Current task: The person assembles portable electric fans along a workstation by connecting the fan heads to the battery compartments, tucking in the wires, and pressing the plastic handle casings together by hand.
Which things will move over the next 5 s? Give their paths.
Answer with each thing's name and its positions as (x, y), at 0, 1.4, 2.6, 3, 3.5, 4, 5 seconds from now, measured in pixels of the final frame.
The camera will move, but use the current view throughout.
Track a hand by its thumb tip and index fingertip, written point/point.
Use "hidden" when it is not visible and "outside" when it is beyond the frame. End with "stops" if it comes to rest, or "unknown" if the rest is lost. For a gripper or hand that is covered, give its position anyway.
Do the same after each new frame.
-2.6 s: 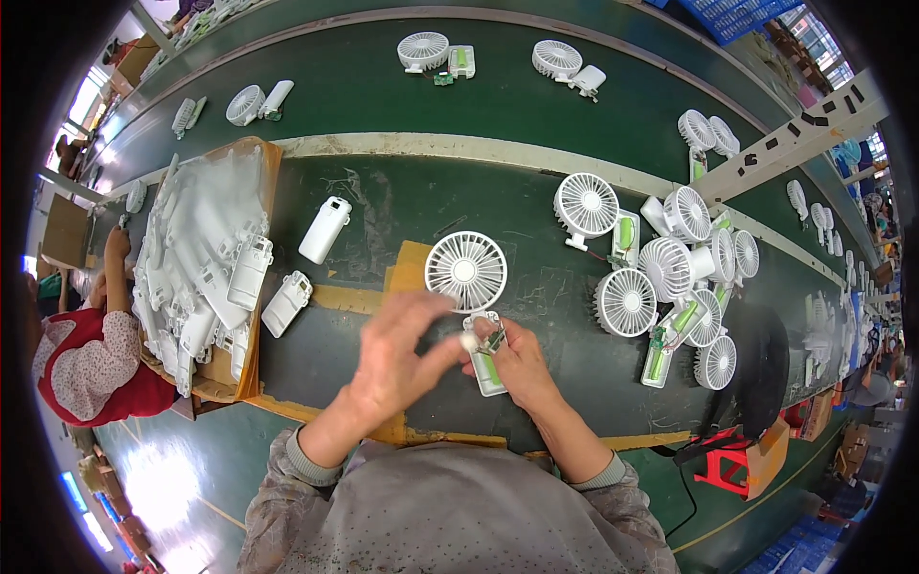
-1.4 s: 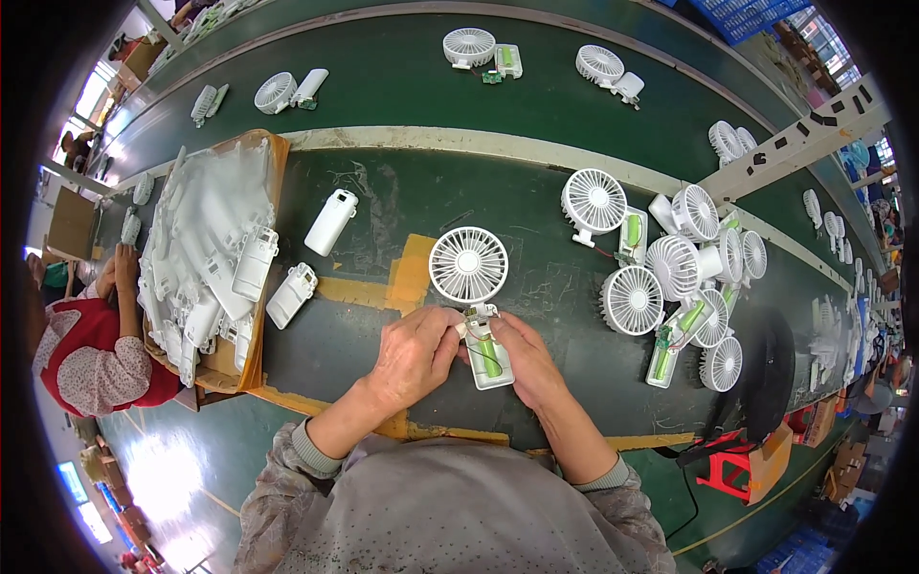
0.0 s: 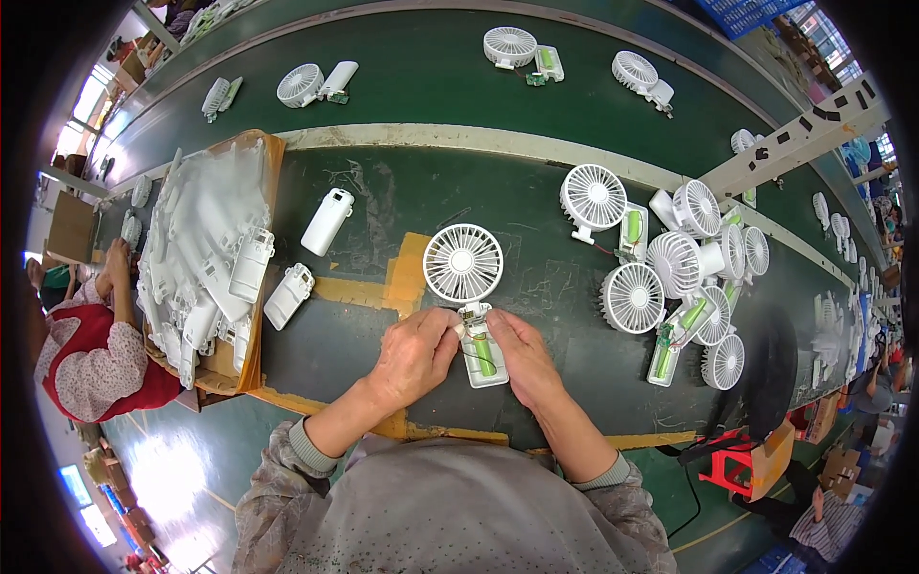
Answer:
white handheld fan with green battery: (471, 294) (470, 292) (464, 287) (468, 283) (463, 283) (459, 280) (484, 287)
white plastic handle cover: (327, 221) (327, 221) (327, 221) (327, 221) (327, 221) (327, 221) (392, 310)
left hand: (453, 335)/(453, 325) (459, 343)/(476, 320) (457, 340)/(463, 334) (469, 342)/(462, 328) (456, 333)/(450, 326) (440, 333)/(436, 325) (387, 342)/(367, 309)
right hand: (492, 315)/(472, 317) (475, 337)/(467, 314) (455, 298)/(449, 306) (455, 294)/(447, 297) (455, 295)/(448, 299) (458, 302)/(452, 302) (489, 306)/(474, 304)

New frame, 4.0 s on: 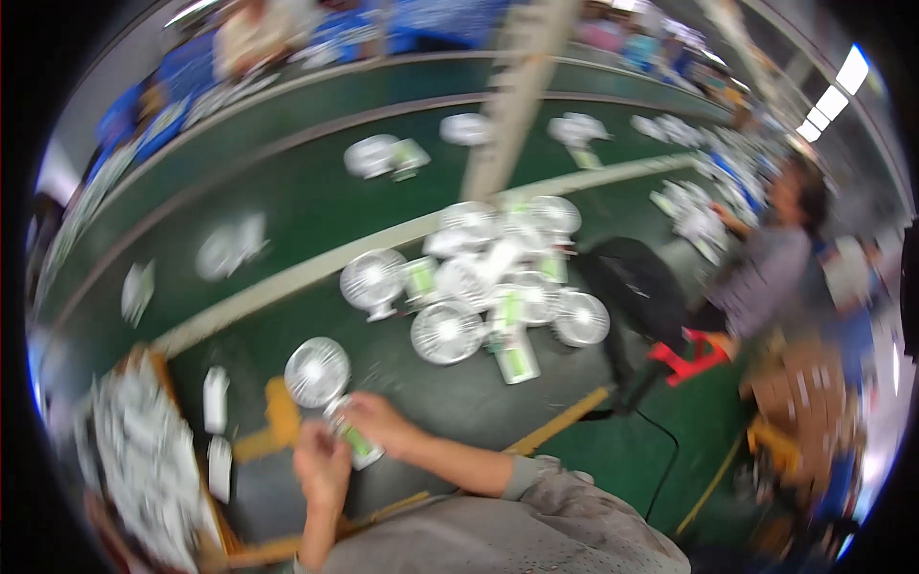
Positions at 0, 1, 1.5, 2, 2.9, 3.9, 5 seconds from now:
white handheld fan with green battery: (329, 393) (340, 391) (328, 392) (321, 394) (330, 389) (322, 364) (305, 199)
white plastic handle cover: (215, 400) (292, 439) (338, 434) (340, 435) (341, 435) (317, 408) (305, 226)
white handheld fan with green battery: (228, 248) (228, 248) (228, 248) (228, 248) (228, 248) (228, 248) (363, 199)
left hand: (337, 440)/(330, 435) (306, 465)/(279, 447) (364, 461)/(318, 427) (368, 462)/(325, 434) (363, 449)/(365, 447) (332, 419)/(340, 418) (361, 210)/(342, 212)
right hand: (339, 410)/(336, 412) (355, 401)/(348, 405) (365, 416)/(340, 405) (359, 432)/(332, 409) (350, 418)/(334, 408) (355, 405)/(344, 394) (330, 423)/(326, 421)

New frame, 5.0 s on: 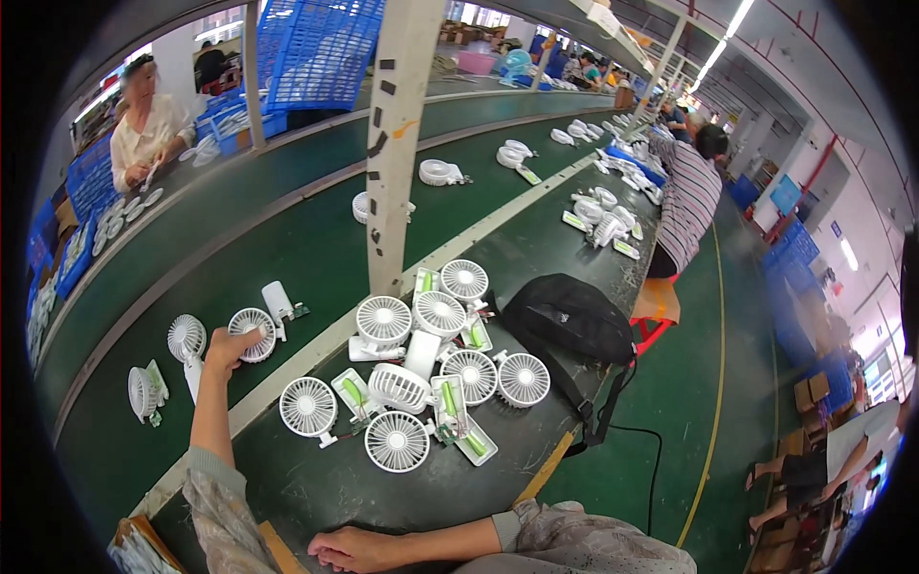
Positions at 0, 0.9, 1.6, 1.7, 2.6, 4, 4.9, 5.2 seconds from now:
white handheld fan with green battery: (258, 329) (267, 544) outside outside outside outside outside outside
left hand: (262, 334)/(246, 338) (230, 521)/(215, 488) (280, 564)/(268, 547) (281, 572)/(267, 554) outside/(278, 562) outside/(261, 572) outside/(272, 573) outside/(262, 561)
right hand: (321, 556)/(317, 554) (325, 545)/(301, 530) outside/(706, 507) (716, 571)/(657, 464) unknown

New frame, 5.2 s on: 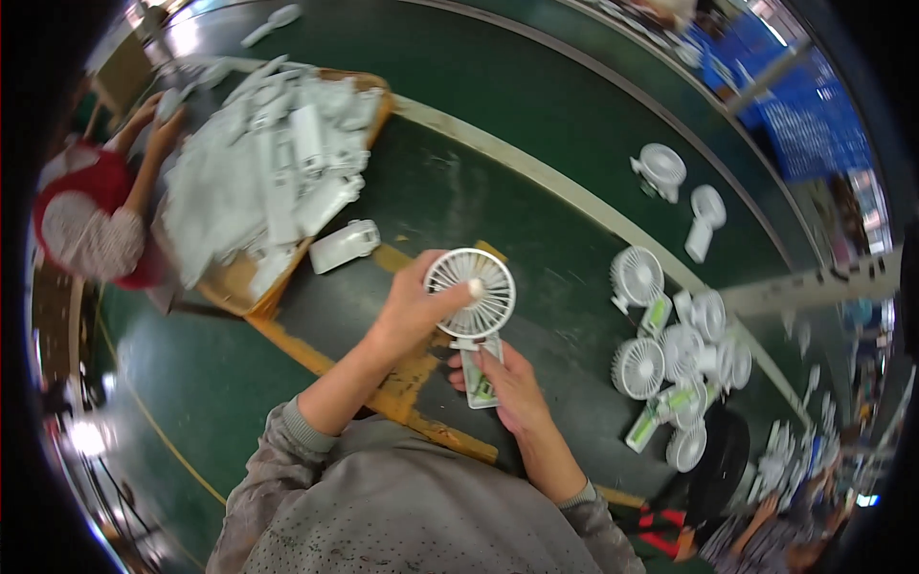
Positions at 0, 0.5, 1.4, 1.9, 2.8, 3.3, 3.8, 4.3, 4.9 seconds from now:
white handheld fan with green battery: (474, 319) (497, 324) (511, 321) stops
left hand: (478, 289)/(468, 268) (506, 287)/(494, 273) (493, 359)/(507, 328) (491, 350)/(496, 337) (490, 346)/(494, 339) (485, 342)/(490, 337) (480, 351)/(511, 338) (486, 367)/(508, 344) (497, 348)/(511, 338)
right hand: (478, 349)/(464, 342) (498, 357)/(478, 353) (511, 339)/(493, 345) (516, 344)/(498, 338) (529, 336)/(502, 332) (522, 340)/(500, 334) (524, 341)/(499, 334) (501, 364)/(498, 333) (518, 348)/(502, 334)

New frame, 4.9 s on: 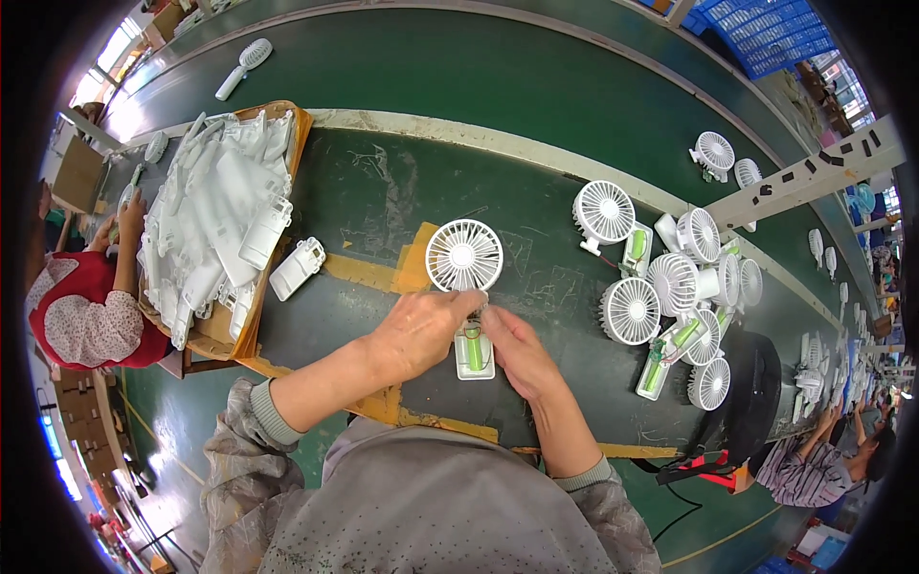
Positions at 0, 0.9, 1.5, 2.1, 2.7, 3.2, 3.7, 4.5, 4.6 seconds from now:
white handheld fan with green battery: (468, 287) (480, 290) (484, 290) (480, 289) (473, 285) (467, 289) (471, 290) (486, 293) (486, 294)
white plastic handle cover: (297, 268) (296, 264) (408, 316) (420, 322) (455, 337) (452, 342) (457, 342) (431, 319) (425, 314)
left hand: (458, 324)/(468, 310) (336, 282)/(333, 257) (407, 330)/(397, 288) (418, 355)/(399, 316) (461, 367)/(440, 317) (461, 376)/(438, 325) (464, 378)/(441, 325) (439, 352)/(413, 300) (432, 347)/(406, 296)
right hand: (481, 318)/(464, 308) (482, 309)/(465, 309) (485, 308)/(468, 307) (486, 308)/(465, 304) (480, 338)/(460, 298) (475, 347)/(459, 297) (479, 344)/(461, 301) (489, 313)/(472, 305) (484, 314)/(471, 306)

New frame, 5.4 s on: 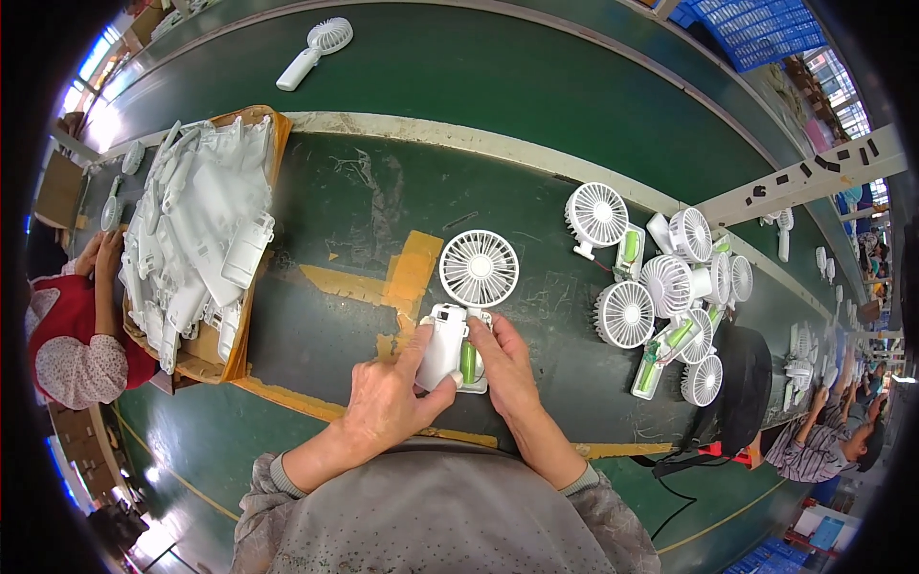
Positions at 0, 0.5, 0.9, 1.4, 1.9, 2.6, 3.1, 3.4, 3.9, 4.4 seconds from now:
white handheld fan with green battery: (475, 298) (477, 301) (479, 301) (475, 303) (472, 304) (501, 303) (504, 284) (511, 136) (512, 72) (512, 72)
white plastic handle cover: (441, 347) (437, 351) (456, 356) (460, 356) (460, 356) (473, 353) (475, 336) (476, 164) (491, 96) (491, 96)
white handheld fan with green battery: (603, 222) (603, 222) (603, 222) (603, 222) (603, 222) (603, 222) (603, 222) (603, 222) (603, 222) (541, 230)
left hand: (446, 382)/(423, 326) (440, 382)/(414, 330) (454, 388)/(431, 334) (459, 389)/(435, 339) (460, 389)/(438, 337) (470, 371)/(454, 361) (470, 346)/(456, 348) (470, 182)/(463, 165) (477, 154)/(464, 105) (452, 269)/(424, 224)
right hand: (473, 323)/(465, 314) (467, 331)/(461, 314) (474, 344)/(463, 312) (473, 368)/(453, 312) (459, 356)/(453, 312) (482, 340)/(473, 309) (486, 320)/(477, 293) (524, 298)/(533, 272) (549, 280)/(557, 259) (517, 257)/(537, 218)

